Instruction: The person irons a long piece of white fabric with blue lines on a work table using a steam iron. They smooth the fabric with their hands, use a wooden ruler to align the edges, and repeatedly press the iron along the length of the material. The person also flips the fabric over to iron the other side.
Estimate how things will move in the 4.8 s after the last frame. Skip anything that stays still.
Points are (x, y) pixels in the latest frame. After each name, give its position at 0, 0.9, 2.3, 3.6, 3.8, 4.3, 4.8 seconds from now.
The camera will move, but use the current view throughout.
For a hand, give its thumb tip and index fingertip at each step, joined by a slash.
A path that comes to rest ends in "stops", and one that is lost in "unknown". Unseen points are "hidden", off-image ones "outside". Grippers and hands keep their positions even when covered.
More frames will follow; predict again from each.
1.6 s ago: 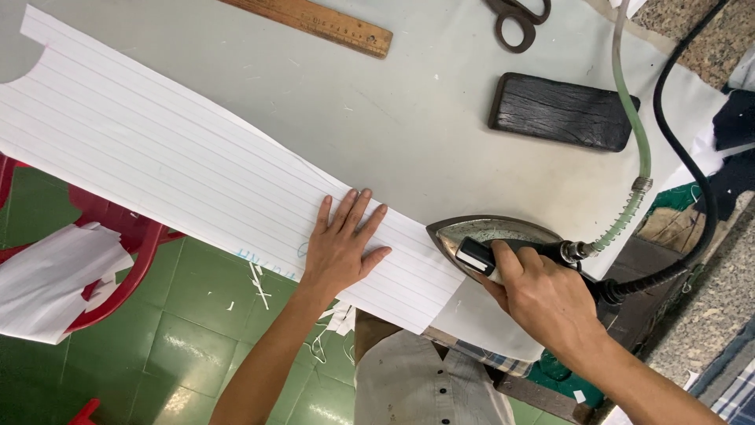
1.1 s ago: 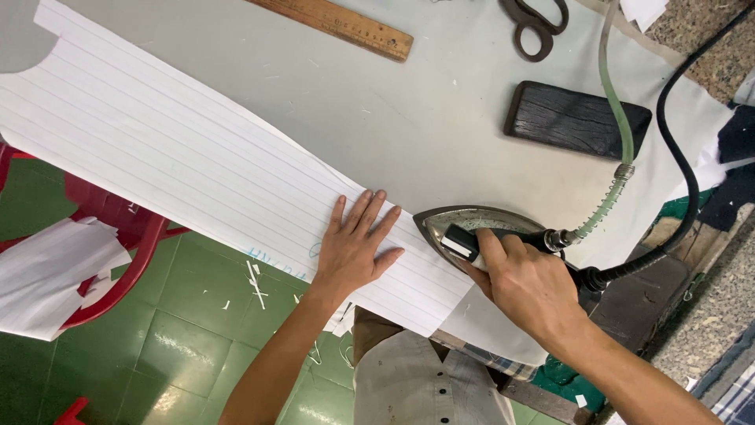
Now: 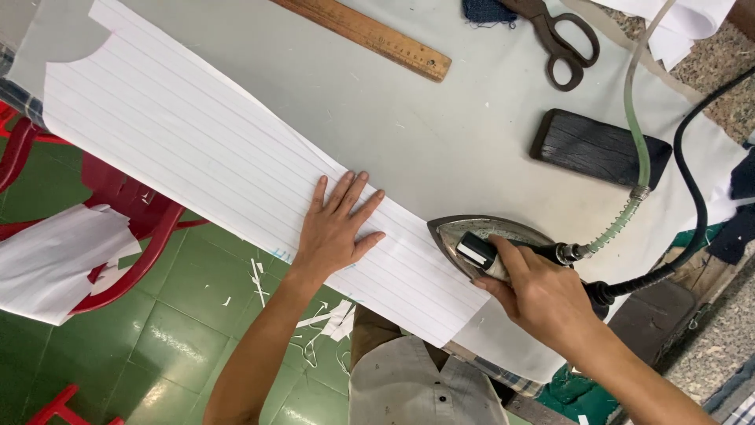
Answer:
steam iron: (505, 253) (469, 230) (462, 232) (469, 231) (465, 231) stops
black rectangular block: (599, 149) (599, 149) (609, 218) (570, 311) stops
left hand: (384, 231)/(382, 192) (387, 230)/(384, 189) (330, 192)/(317, 148) (251, 144)/(223, 106) (193, 100)/(170, 63) (365, 195)/(362, 146) (335, 201)/(336, 165)
right hand: (479, 283)/(495, 237) (433, 244)/(457, 217) (560, 257)/(603, 232) (476, 286)/(483, 256) (477, 279)/(483, 249) (491, 293)/(496, 260) (514, 299)/(495, 264)

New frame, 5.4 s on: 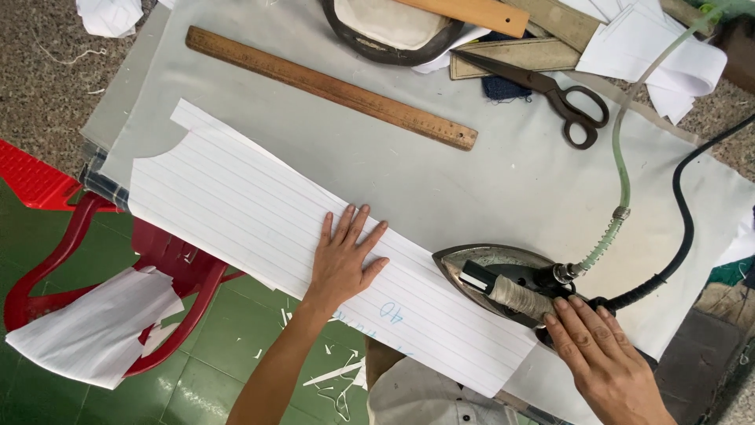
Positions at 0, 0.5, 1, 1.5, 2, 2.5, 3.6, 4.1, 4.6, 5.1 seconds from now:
steam iron: (505, 284) (507, 281) (477, 263) (471, 266) (471, 266) (469, 263) (476, 266) (475, 261) (466, 255) (463, 258)
black rectangular block: (625, 354) (625, 354) (625, 354) (625, 354) (584, 340) (578, 331) stops
left hand: (387, 257)/(385, 223) (387, 256)/(385, 222) (391, 257)/(388, 222) (381, 250)/(374, 214) (347, 235)/(345, 202) (347, 230)/(339, 197) (358, 247)/(357, 210) (357, 243)/(357, 208) stops
right hand: (566, 349)/(547, 314) (484, 306)/(492, 260) (447, 281)/(460, 246) (551, 321)/(574, 290) (555, 348)/(560, 313) (502, 337)/(509, 306) (458, 280)/(466, 248) (456, 278)/(464, 245) (436, 270)/(454, 250) (436, 261)/(456, 251)

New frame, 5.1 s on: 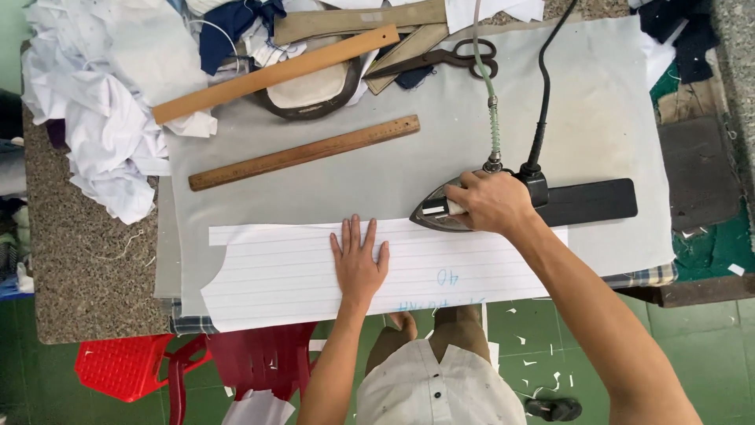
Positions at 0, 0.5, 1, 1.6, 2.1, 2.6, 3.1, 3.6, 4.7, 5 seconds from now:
steam iron: (472, 204) (470, 201) (465, 199) (465, 199) (460, 200) (427, 200) (430, 204) (431, 202) (382, 205) (381, 204)
left hand: (386, 243)/(374, 220) (385, 242)/(373, 219) (381, 242)/(365, 222) (381, 240)/(364, 220) (379, 238)/(363, 218) (366, 237)/(346, 217) (329, 245)/(313, 226) (328, 240)/(311, 220) (294, 245)/(273, 224) (284, 244)/(264, 227)
right hand: (450, 213)/(458, 197) (446, 224)/(440, 193) (451, 220)/(442, 189) (454, 222)/(444, 189) (447, 222)/(441, 191) (417, 217)/(403, 192) (481, 207)/(443, 203) (419, 224)/(413, 193) (365, 225)/(370, 198) (367, 227)/(368, 195)

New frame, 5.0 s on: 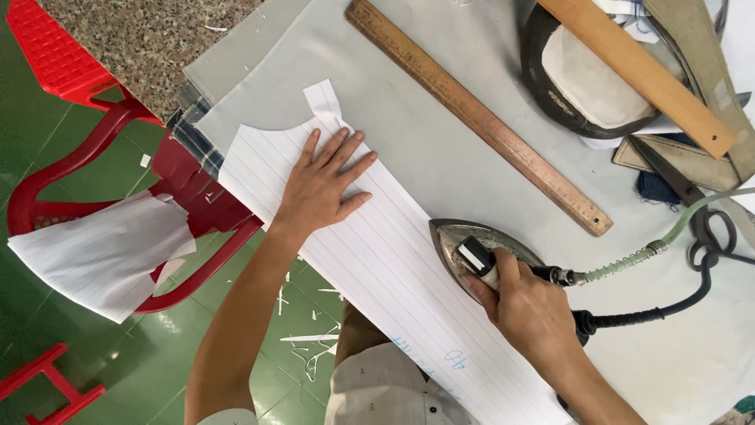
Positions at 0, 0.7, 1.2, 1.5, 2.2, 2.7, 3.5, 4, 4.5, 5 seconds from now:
steam iron: (491, 262) (473, 243) (444, 209) (447, 217) (447, 217) (447, 217) (437, 211) (434, 209) (431, 208) (433, 202)
black rectangular block: outside outside outside outside (563, 364) (528, 341) stops
left hand: (372, 191)/(374, 154) (373, 190)/(378, 152) (373, 189)/(377, 147) (366, 190)/(347, 134) (356, 182)/(329, 133) (344, 166)/(338, 152) (367, 173)/(380, 140) (325, 152)/(332, 117) (357, 164)/(359, 123) (325, 152)/(328, 112)
right hand: (469, 282)/(499, 252) (451, 257)/(482, 237) (410, 205)/(444, 199) (513, 308)/(551, 281) (543, 374)/(564, 351) (476, 303)/(488, 287) (488, 268)/(474, 240) (455, 275)/(473, 240) (457, 273)/(471, 241) (418, 224)/(435, 180)

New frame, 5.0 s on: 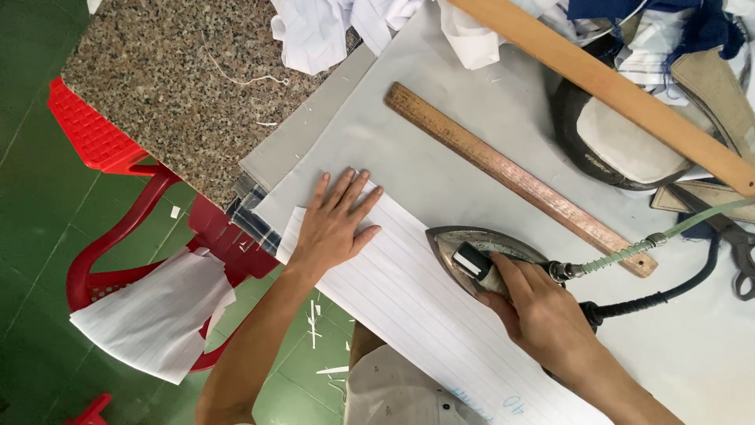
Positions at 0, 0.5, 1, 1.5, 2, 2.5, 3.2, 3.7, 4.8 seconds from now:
steam iron: (493, 269) (494, 267) (477, 248) (482, 253) (453, 228) (452, 227) (430, 207) (404, 186) (395, 194)
black rectangular block: (572, 375) (572, 375) (572, 375) (572, 375) (572, 375) (572, 375) (572, 375) hidden (452, 280)
left hand: (379, 225)/(380, 188) (380, 220)/(382, 184) (379, 219)/(382, 183) (369, 211)/(370, 170) (369, 207)/(372, 168) (363, 200)/(364, 162) (364, 202)/(362, 161) (358, 202)/(338, 161) (492, 317)/(478, 316)
right hand: (484, 296)/(496, 253) (471, 292)/(492, 252) (456, 270)/(481, 237) (461, 275)/(485, 242) (435, 244)/(456, 217) (434, 245)/(457, 218) (409, 222)/(436, 198) (378, 189)/(413, 177) (359, 177)/(390, 165)

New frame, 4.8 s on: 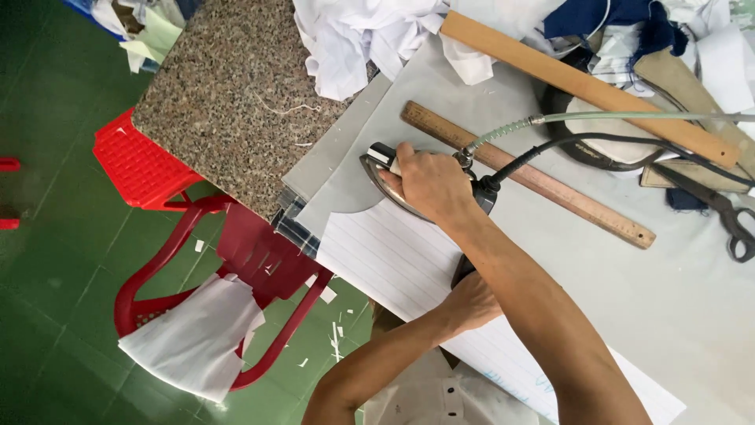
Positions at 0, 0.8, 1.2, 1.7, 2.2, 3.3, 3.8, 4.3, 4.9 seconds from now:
steam iron: (419, 183) (552, 276) (513, 344) outside outside hidden outside stops
white striped fabric piece: (472, 313) (472, 313) (472, 313) (472, 313) (472, 313) (472, 313) (497, 326) outside outside
black rectangular block: (470, 274) (423, 198) (473, 241) (581, 335) (738, 338) outside stops
dark wooden ruler: (527, 175) (527, 175) (527, 175) (527, 175) (527, 175) (521, 140) (535, 167) stops
left hand: (510, 300)/(498, 301) (416, 222)/(440, 191) (460, 264)/(490, 239) (569, 355)/(607, 341) (738, 371)/outside (500, 166)/(495, 141) (409, 232)/(398, 224) outside outside
right hand: (386, 174)/(410, 164) (528, 273)/(564, 268) (484, 342)/(514, 341) outside outside (542, 346)/(583, 345) (464, 331)/(470, 320) outside outside

